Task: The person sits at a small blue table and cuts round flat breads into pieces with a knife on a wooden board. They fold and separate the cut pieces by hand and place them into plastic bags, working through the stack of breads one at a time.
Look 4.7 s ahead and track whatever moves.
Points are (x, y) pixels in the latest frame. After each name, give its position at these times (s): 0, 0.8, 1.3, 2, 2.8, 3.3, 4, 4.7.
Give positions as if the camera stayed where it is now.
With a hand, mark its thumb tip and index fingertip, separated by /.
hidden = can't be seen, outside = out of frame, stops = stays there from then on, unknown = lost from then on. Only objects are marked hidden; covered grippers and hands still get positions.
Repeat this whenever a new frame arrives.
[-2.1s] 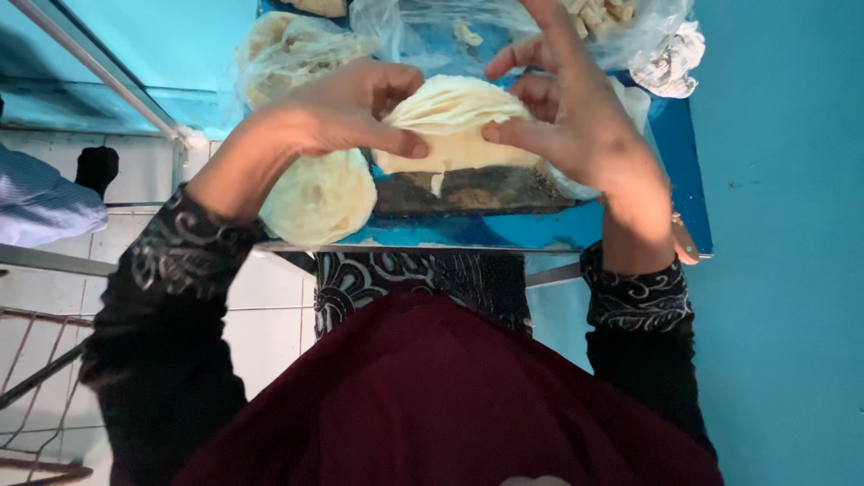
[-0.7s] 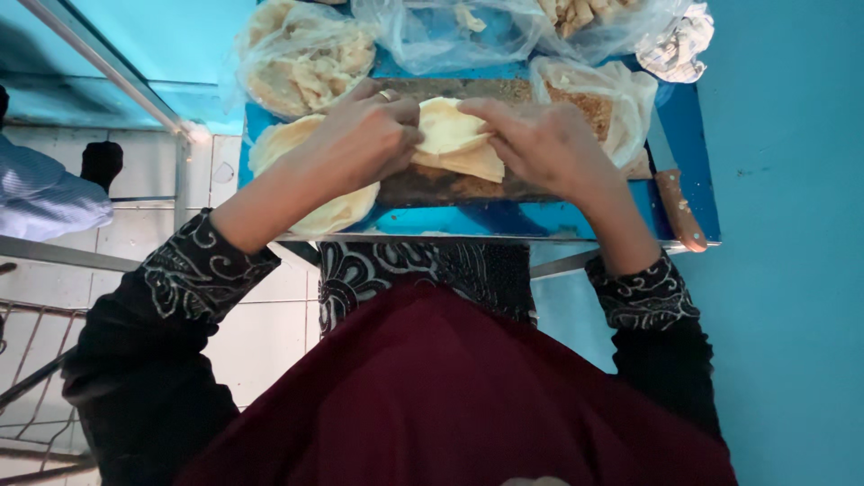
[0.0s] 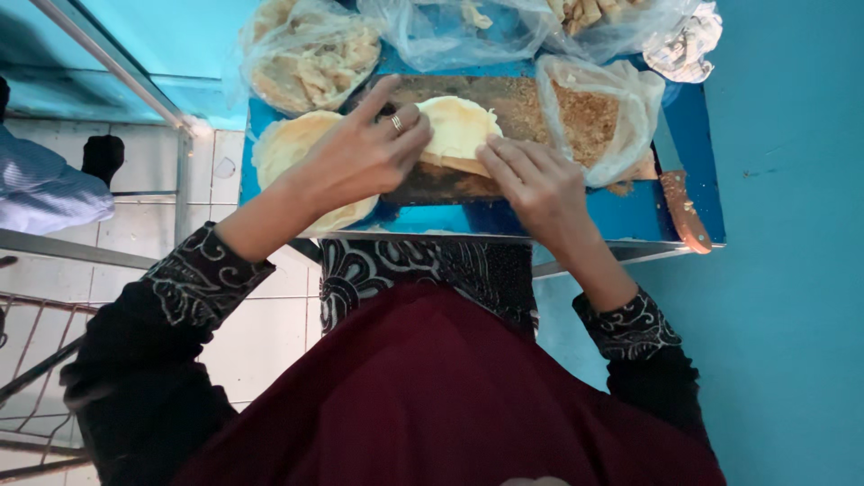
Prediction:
wooden-handled knife: (672, 175) (672, 175) (672, 175) (672, 175) (671, 166) (645, 170) (549, 171) (591, 201)
left hand: (403, 149)/(414, 127) (419, 131)/(449, 128) (428, 126)/(434, 107) (445, 164)/(462, 119) (468, 183)/(489, 132) (408, 125)/(414, 84) (419, 131)/(393, 103) (422, 145)/(389, 129)
right hand: (501, 179)/(485, 149) (465, 186)/(459, 178) (534, 65)/(542, 55) (605, 219)/(595, 205) (670, 201)/(701, 167) (629, 221)/(698, 180) (552, 229)/(597, 171) (597, 261)/(622, 217)

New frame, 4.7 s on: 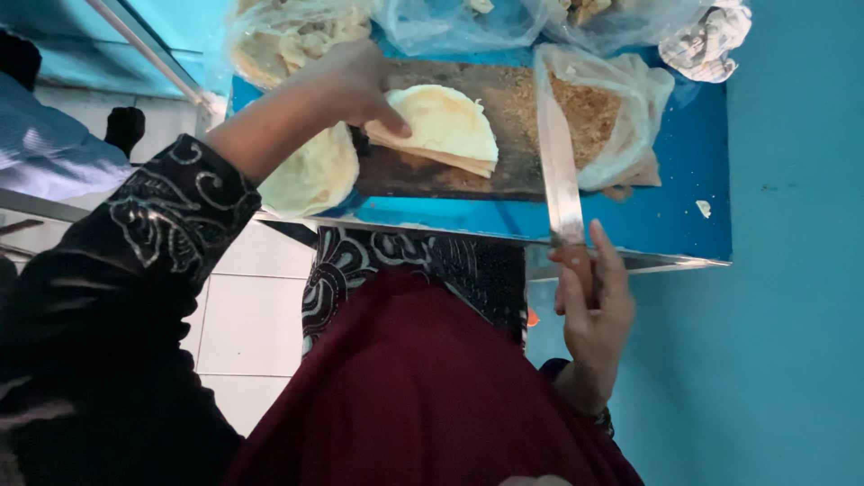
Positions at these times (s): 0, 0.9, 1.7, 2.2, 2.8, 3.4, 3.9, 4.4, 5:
half-round stack of flatbreads: (439, 128) (467, 116) (439, 127) (430, 125) (411, 119) (413, 103) (422, 122) (421, 122) (423, 111)
wooden-handled knife: (564, 205) (564, 199) (537, 183) (504, 176) (410, 118) (422, 122) (432, 127) (430, 130) (426, 120)
left hand: (396, 133)/(364, 114) (458, 104)/(445, 25) (412, 144)/(406, 99) (404, 104)/(398, 91) (384, 95)/(374, 74) (368, 105)/(421, 52) (369, 129)/(439, 97) (375, 119)/(441, 98) (373, 132)/(440, 93)
right hand: (566, 271)/(595, 225) (570, 266)/(591, 222) (547, 253)/(565, 208) (513, 237)/(544, 189) (436, 202)/(447, 146) (439, 200)/(453, 148) (449, 197)/(463, 143) (447, 203)/(461, 150) (443, 194)/(452, 140)

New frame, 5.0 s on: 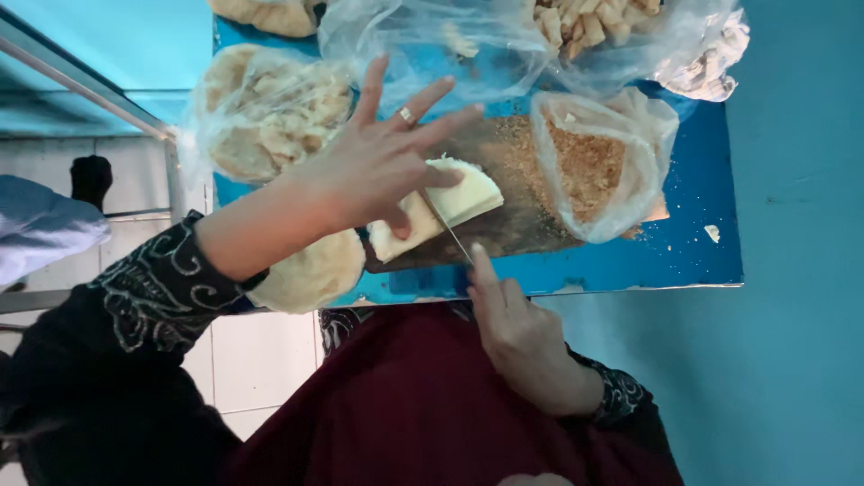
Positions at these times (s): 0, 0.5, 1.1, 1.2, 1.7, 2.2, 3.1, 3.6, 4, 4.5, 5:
half-round stack of flatbreads: (437, 205) (444, 215) (442, 220) (443, 224) (446, 232) (458, 237) (439, 226) (439, 231) (439, 231) (509, 200) (412, 253)
wooden-handled knife: (448, 229) (450, 235) (448, 238) (458, 251) (685, 372) (691, 209) (681, 263) stops
left hand: (388, 231)/(454, 185) (396, 237)/(458, 191) (394, 235)/(456, 189) (392, 242)/(455, 192) (386, 244)/(434, 190) (401, 249)/(481, 203) (414, 237)/(400, 179) (413, 242)/(377, 194) (416, 239)/(381, 185) (416, 241)/(377, 185) (314, 226)/(287, 207)
right hand: (472, 293)/(477, 246) (472, 289)/(473, 245) (467, 290)/(471, 248) (480, 311)/(484, 267) (710, 429)/(761, 367) (672, 262)/(705, 234) (461, 217)/(470, 171) (461, 231)/(461, 174) (459, 232)/(458, 179) (501, 218)/(515, 181) (434, 255)/(391, 229)

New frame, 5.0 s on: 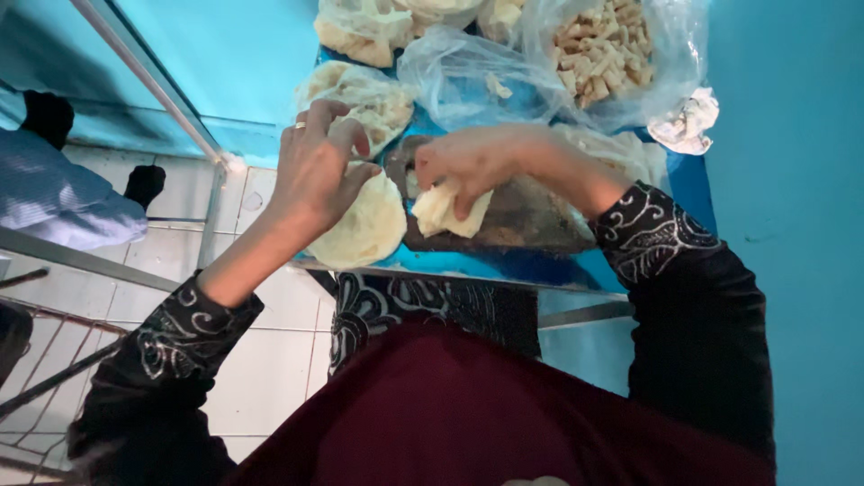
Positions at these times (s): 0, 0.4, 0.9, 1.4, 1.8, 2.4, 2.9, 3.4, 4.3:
half-round stack of flatbreads: (448, 209) (448, 215) (468, 65) (471, 80) (471, 73) (471, 64) stops
stack of round flatbreads: (359, 223) (359, 223) (359, 223) (359, 223) (359, 223) (343, 211) (321, 214) (524, 243) (477, 302)
clear plastic bag: (482, 84) (482, 84) (470, 78) (463, 64) (484, 38) (467, 69) stops
left hand: (374, 174)/(360, 148) (439, 93)/(423, 29) (423, 82)/(441, 44) (442, 72)/outside (436, 76)/outside (386, 136)/(422, 64) (282, 204)/(294, 153) (396, 256)/(414, 217) (392, 235)/(405, 198)
right hand: (464, 220)/(430, 196) (462, 229)/(427, 195) (463, 86)/(459, 42) (440, 70)/(436, 43) (457, 64)/(453, 41) (408, 224)/(373, 185) (363, 211)/(329, 211) (551, 237)/(525, 242) (508, 302)/(486, 276)

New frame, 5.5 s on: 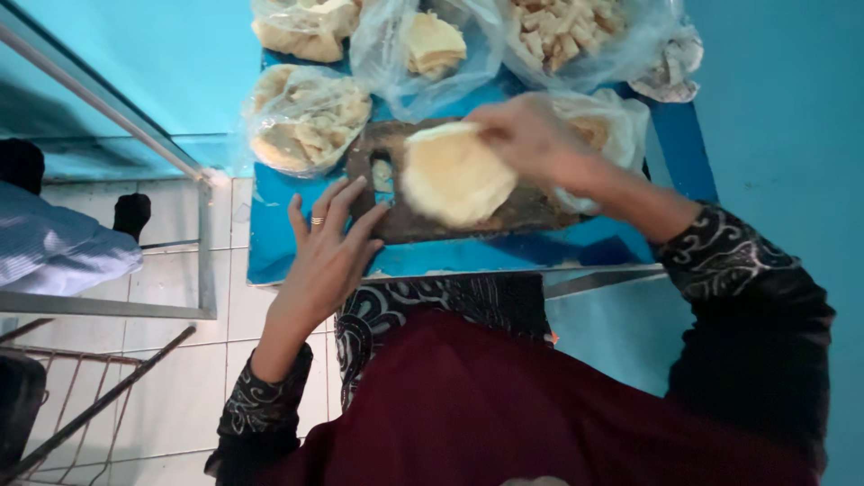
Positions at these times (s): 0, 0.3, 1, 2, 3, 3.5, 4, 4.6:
stack of round flatbreads: (458, 173) (489, 96) (458, 184) (459, 199) (465, 200) (462, 214) (456, 217) (371, 204)
left hand: (379, 244)/(380, 208) (397, 209)/(400, 162) (413, 191)/(458, 162) (445, 204)/(466, 179) (432, 207)/(437, 195) (449, 212)/(452, 200) (442, 209)/(441, 204) (318, 215)/(322, 186)
right hand: (476, 137)/(458, 124) (531, 123)/(525, 123) (455, 243)/(459, 232) (489, 204)/(490, 196) (529, 188)/(506, 180) (491, 205)/(496, 193) (490, 202)/(494, 189) (551, 172)/(518, 162)

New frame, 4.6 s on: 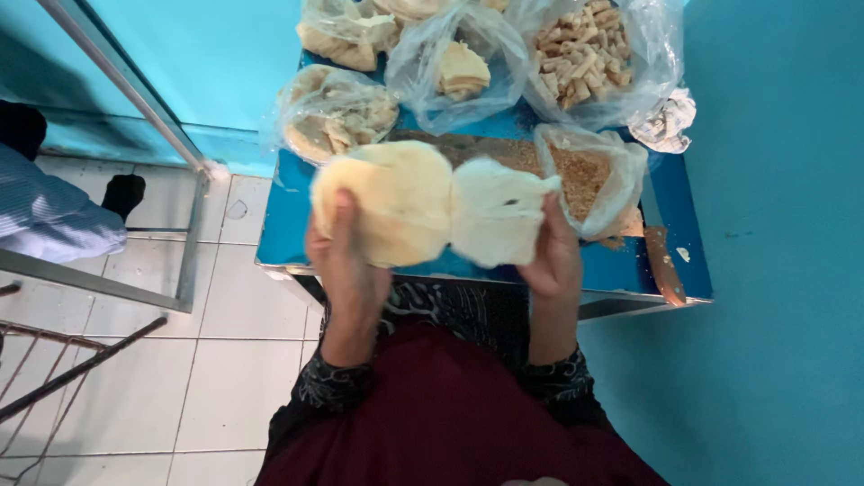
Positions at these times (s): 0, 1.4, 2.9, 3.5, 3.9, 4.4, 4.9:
stack of round flatbreads: (383, 203) (343, 200) (470, 206) (410, 234) (283, 218) (301, 222) (316, 208)
thin round flatbread sheet: (499, 212) (442, 177) (458, 170) (458, 170) (458, 170) (458, 170) hidden
thin round flatbread sheet: hidden hidden (492, 237) (511, 237) (583, 156) (454, 166) (454, 175)
left hand: (341, 197)/(347, 172) (294, 197)/(322, 170) (445, 245)/(462, 201) (388, 213)/(400, 208) (237, 204)/(252, 183) (256, 206)/(275, 190) (263, 210)/(302, 177)
right hand: (557, 194)/(527, 182) (495, 173)/(467, 129) (481, 224)/(491, 213) (541, 209)/(535, 191) (613, 139)/(604, 125) (462, 205)/(446, 192) (444, 250)/(438, 203)

